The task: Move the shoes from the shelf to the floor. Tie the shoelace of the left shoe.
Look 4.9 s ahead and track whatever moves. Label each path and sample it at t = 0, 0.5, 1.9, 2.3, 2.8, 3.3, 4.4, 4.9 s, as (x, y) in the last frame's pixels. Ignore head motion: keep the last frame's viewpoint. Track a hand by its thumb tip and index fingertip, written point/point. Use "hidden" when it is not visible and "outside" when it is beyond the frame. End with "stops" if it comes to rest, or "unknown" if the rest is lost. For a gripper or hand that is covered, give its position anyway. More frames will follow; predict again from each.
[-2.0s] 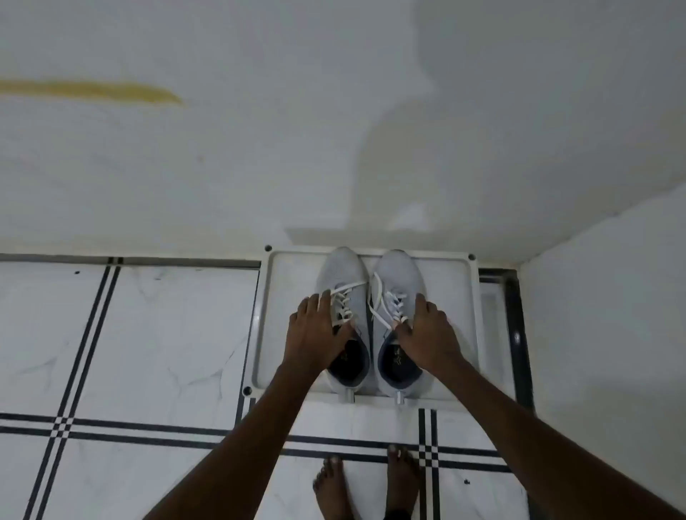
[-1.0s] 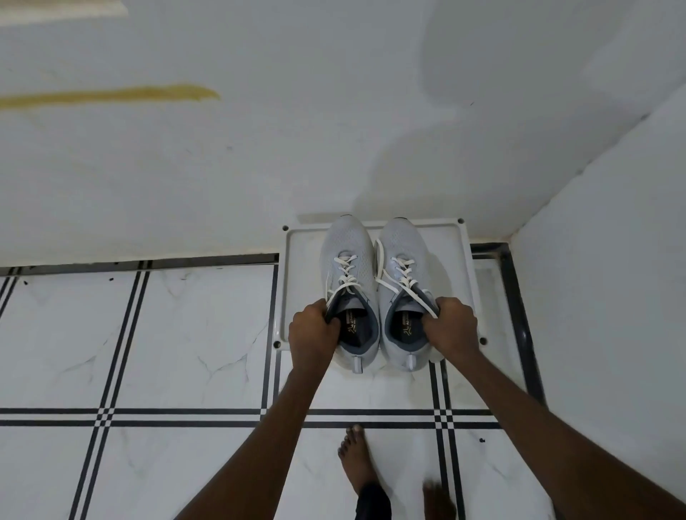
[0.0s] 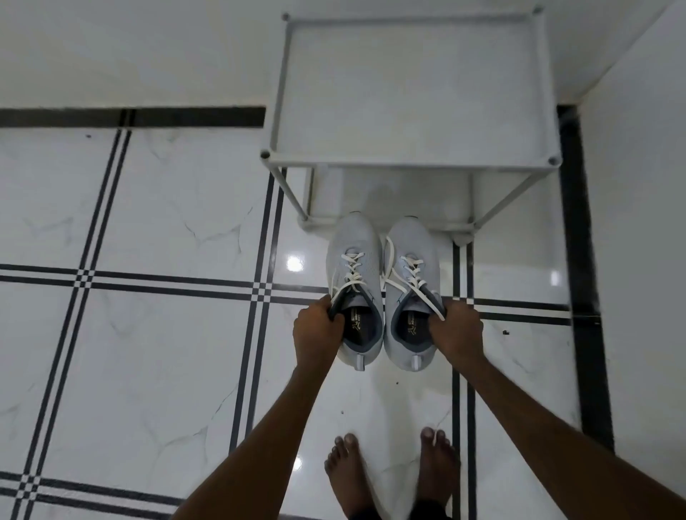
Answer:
grey sneaker with white laces: (355, 287) (344, 294) (317, 290) (318, 292) (315, 295) (309, 300) (311, 299) (314, 297)
grey sneaker with white laces: (412, 291) (380, 292) (361, 302) stops
left hand: (337, 314)/(338, 310) (330, 315)/(331, 309) (307, 291)/(306, 286) (304, 294)/(303, 294) (294, 289)/(294, 308) (304, 280)/(310, 281) (293, 272)/(292, 275) (306, 299)/(304, 294)
right hand: (435, 317)/(435, 320) (400, 312)/(403, 314) (341, 279)/(348, 270) (335, 289)/(329, 289) (333, 281)/(337, 296) (307, 262)/(304, 265) (325, 264)/(322, 267) (322, 288)/(314, 284)

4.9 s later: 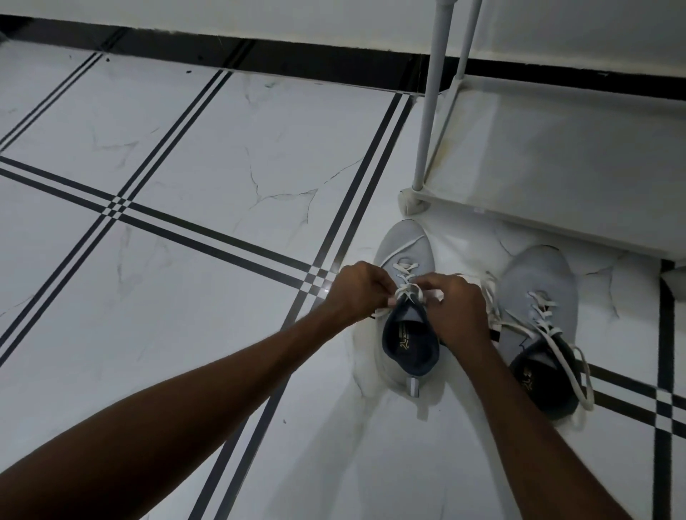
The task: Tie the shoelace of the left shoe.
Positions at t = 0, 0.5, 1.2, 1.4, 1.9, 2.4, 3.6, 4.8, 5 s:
grey sneaker with white laces: (407, 303) (409, 302) (405, 308) (403, 309) (402, 310) (402, 312) (407, 309) (397, 304) (390, 305)
left hand: (392, 303)/(390, 294) (395, 310)/(392, 299) (367, 305)/(369, 308) (383, 289)/(387, 292) (390, 280)/(402, 271) (402, 288)/(406, 294) (383, 306)/(375, 306) (372, 298)/(363, 309) (365, 302)/(360, 311)
right hand: (426, 292)/(412, 281) (426, 297)/(417, 291) (440, 316)/(444, 321) (430, 301)/(427, 301) (421, 293)/(405, 275) (410, 287)/(401, 276) (449, 302)/(442, 304) (420, 274)/(422, 285) (410, 273)/(412, 287)

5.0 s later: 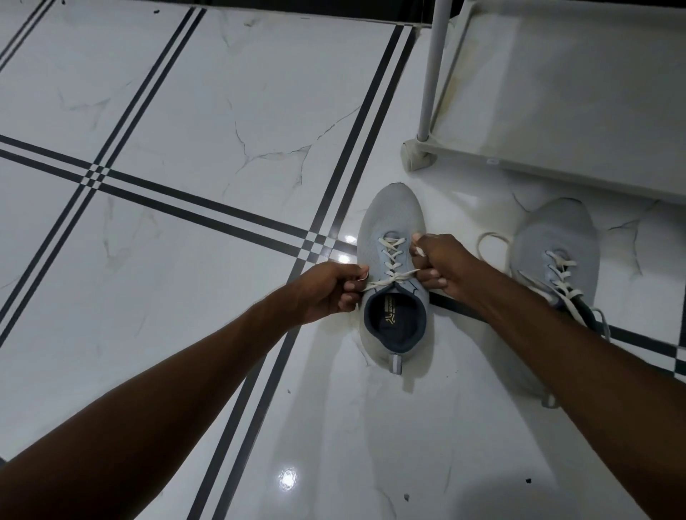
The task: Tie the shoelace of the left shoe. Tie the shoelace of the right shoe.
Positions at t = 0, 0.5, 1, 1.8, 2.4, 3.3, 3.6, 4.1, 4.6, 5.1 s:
grey sneaker with white laces: (393, 272) (401, 272) (437, 267) stops
grey sneaker with white laces: (557, 284) (557, 284) (591, 301) (600, 304) (594, 306) (614, 313) (639, 315) (618, 314) (610, 312) (596, 311)
left hand: (366, 270)/(361, 280) (377, 206)/(377, 226) (543, 304)/(548, 293) (541, 300)/(534, 296) (540, 302)/(543, 299) (582, 244)/(580, 252) (638, 279)/(632, 289) (587, 254)/(582, 247) (539, 257)/(531, 264) (546, 294)/(544, 286)
right hand: (416, 236)/(418, 251) (450, 219)/(451, 236) (589, 313)/(605, 308) (612, 295)/(618, 305) (601, 320)/(597, 317) (646, 254)/(629, 257) (637, 220)/(618, 218) (593, 262)/(575, 262) (672, 230)/(666, 252) (592, 311)/(579, 297)

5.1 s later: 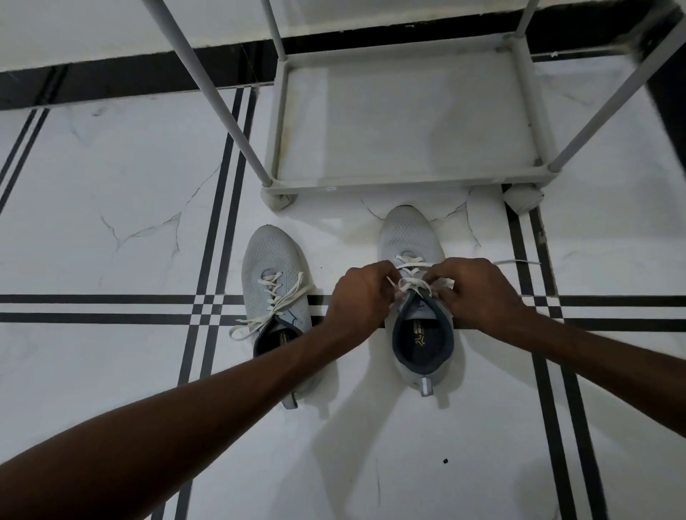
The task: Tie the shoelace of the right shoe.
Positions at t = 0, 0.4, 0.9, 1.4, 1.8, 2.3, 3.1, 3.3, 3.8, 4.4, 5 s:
grey sneaker with white laces: (418, 295) (417, 295) (414, 299) (414, 300) (413, 301) (415, 303) (416, 303) (409, 301) (409, 304) (410, 301) (411, 310)
left hand: (397, 290)/(395, 282) (378, 299)/(385, 298) (366, 308)/(363, 306) (403, 263)/(407, 267) (405, 279)/(406, 270) (410, 277)/(416, 283) (410, 291)/(408, 286) (373, 323)/(374, 318) (392, 273)/(407, 278) (389, 289)/(390, 302) (390, 294)/(398, 298)
right hand: (435, 291)/(423, 283) (454, 290)/(449, 290) (477, 296)/(474, 302) (429, 284)/(425, 284) (425, 282)/(405, 266) (415, 286)/(406, 268) (433, 280)/(424, 280) (455, 293)/(451, 299) (426, 259)/(411, 268) (428, 278)/(432, 279) (410, 274)/(412, 280)

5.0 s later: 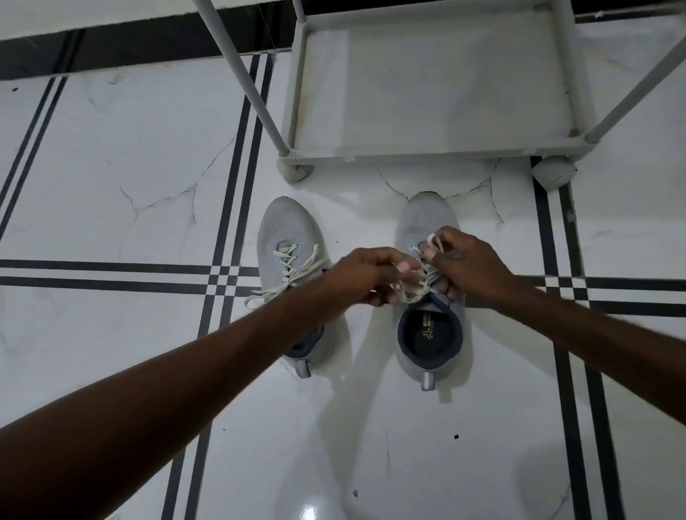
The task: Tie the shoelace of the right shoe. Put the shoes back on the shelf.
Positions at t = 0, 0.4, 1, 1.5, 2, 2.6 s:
grey sneaker with white laces: (293, 277) (290, 279) (298, 290) outside hidden hidden
grey sneaker with white laces: (429, 285) (427, 281) (376, 274) (416, 168) hidden hidden
left hand: (408, 268)/(416, 272) (301, 326)/(280, 295) (296, 332)/(298, 309) (162, 292)/(176, 191) unknown
right hand: (429, 249)/(431, 256) (423, 321)/(444, 295) (396, 309)/(400, 292) (466, 264)/(459, 206) unknown

